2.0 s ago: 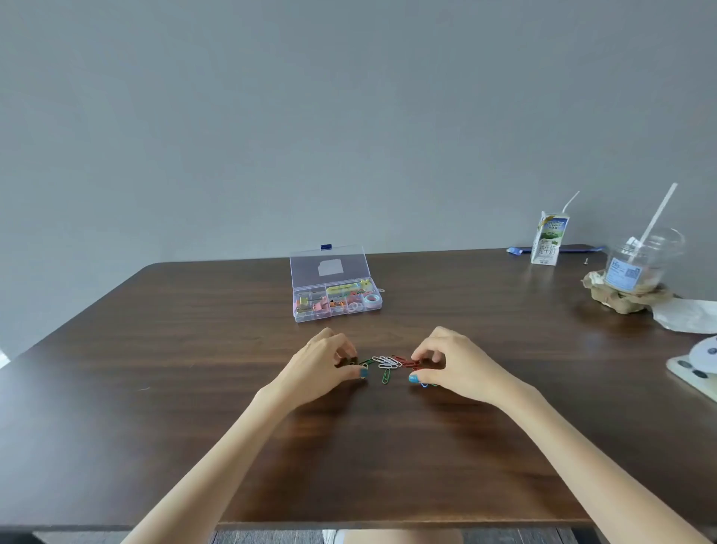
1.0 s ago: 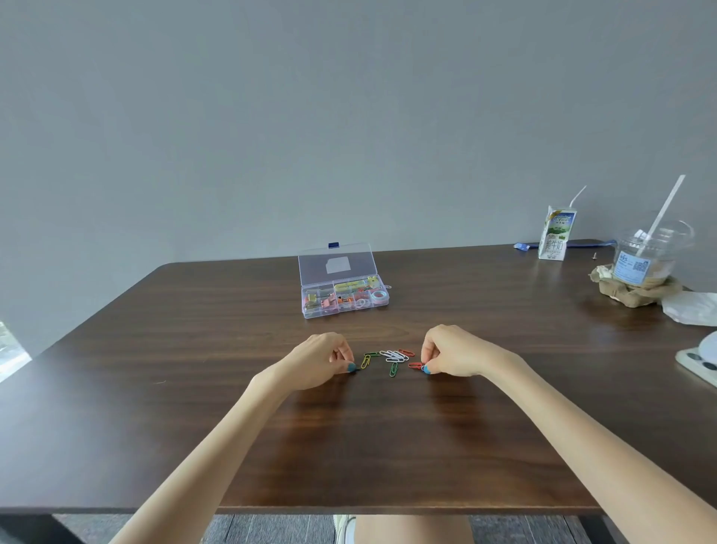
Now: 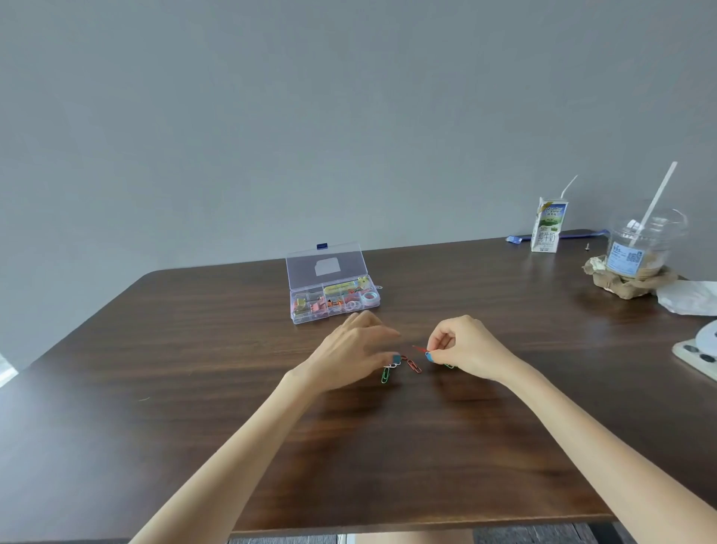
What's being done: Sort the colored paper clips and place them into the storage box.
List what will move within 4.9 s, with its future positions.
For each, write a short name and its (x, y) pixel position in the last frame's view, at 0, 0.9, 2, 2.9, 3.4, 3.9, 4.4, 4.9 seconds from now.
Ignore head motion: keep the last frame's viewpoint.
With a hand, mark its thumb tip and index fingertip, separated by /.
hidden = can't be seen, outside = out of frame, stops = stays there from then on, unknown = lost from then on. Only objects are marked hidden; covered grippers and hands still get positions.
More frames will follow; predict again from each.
red paper clip: (421, 350) (399, 335) hidden hidden hidden hidden hidden hidden
green paper clip: (384, 376) (373, 347) hidden hidden hidden hidden hidden hidden
left hand: (394, 353)/(402, 334) (376, 332)/(380, 332) (342, 282)/(345, 283) (344, 284)/(346, 285) (319, 286)/(325, 285) (312, 296)/(320, 297) (304, 299)/(327, 299) (305, 296)/(316, 295)
right hand: (431, 358)/(432, 357) (407, 343)/(409, 341) (364, 285)/(359, 285) (365, 277)/(361, 276) (343, 286)/(340, 287) (338, 294)/(337, 301) (337, 299)/(335, 301) (333, 294)/(334, 295)

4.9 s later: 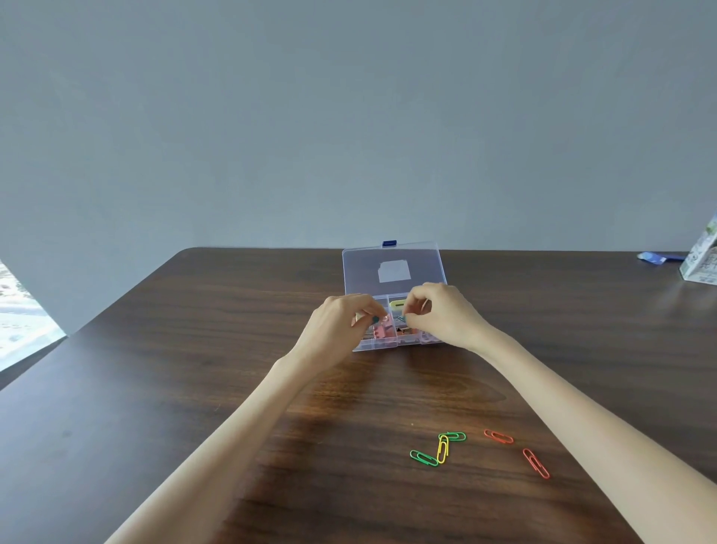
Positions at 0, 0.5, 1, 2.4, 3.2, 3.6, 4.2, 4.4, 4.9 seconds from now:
green paper clip: (423, 458) (423, 458) (423, 458) (438, 455) hidden hidden hidden hidden hidden
left hand: (369, 315)/(384, 315) (382, 315)/(390, 315) (429, 368)/(439, 370) (441, 452)/(442, 452) (369, 398)/(373, 399) (376, 402)/(385, 399) (405, 370)/(408, 367) (404, 338)/(411, 334) (389, 303)/(393, 300)
right hand: (405, 317)/(406, 318) (412, 308)/(410, 310) (473, 371)/(469, 376) (532, 459)/(542, 476) (456, 410)/(440, 424) (442, 438)/(441, 436) (442, 368)/(442, 372) (442, 330)/(440, 334) (417, 302)/(414, 302)

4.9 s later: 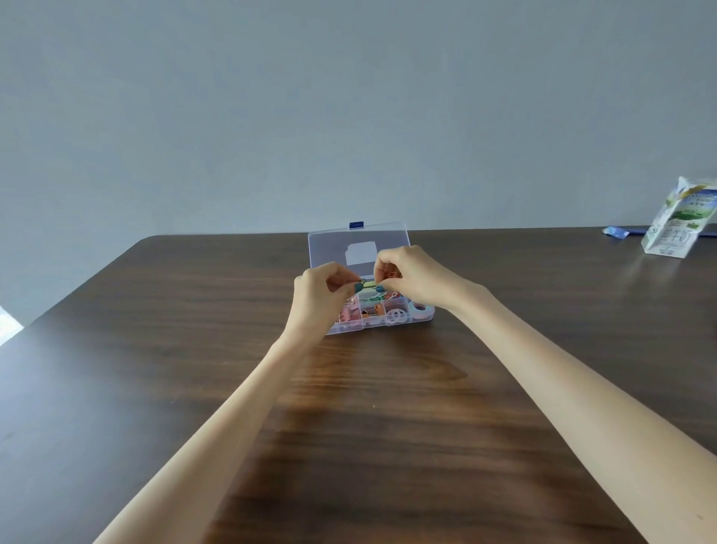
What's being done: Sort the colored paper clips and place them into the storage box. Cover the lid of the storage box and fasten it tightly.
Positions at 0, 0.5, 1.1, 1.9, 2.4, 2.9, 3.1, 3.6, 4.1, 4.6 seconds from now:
clear plastic storage box with hinged lid: (365, 278) (365, 278) (365, 278) (365, 278) (366, 275) (368, 278) (368, 282) (364, 303) (369, 304) (374, 303)
left hand: (354, 285)/(357, 282) (336, 286)/(338, 282) (370, 287)/(376, 284) (362, 276)/(371, 271) (339, 257)/(301, 229) (329, 235)/(329, 230) (332, 243)/(329, 241) (349, 293)/(346, 301) (357, 318)/(349, 314) (365, 324)/(348, 315)
right hand: (383, 283)/(379, 283) (372, 293)/(365, 293) (410, 277)/(403, 277) (428, 269)/(407, 276) (406, 256)/(420, 229) (393, 239)/(392, 224) (376, 242)/(374, 236) (379, 297)/(383, 299) (383, 316)/(385, 313) (388, 322)/(394, 312)

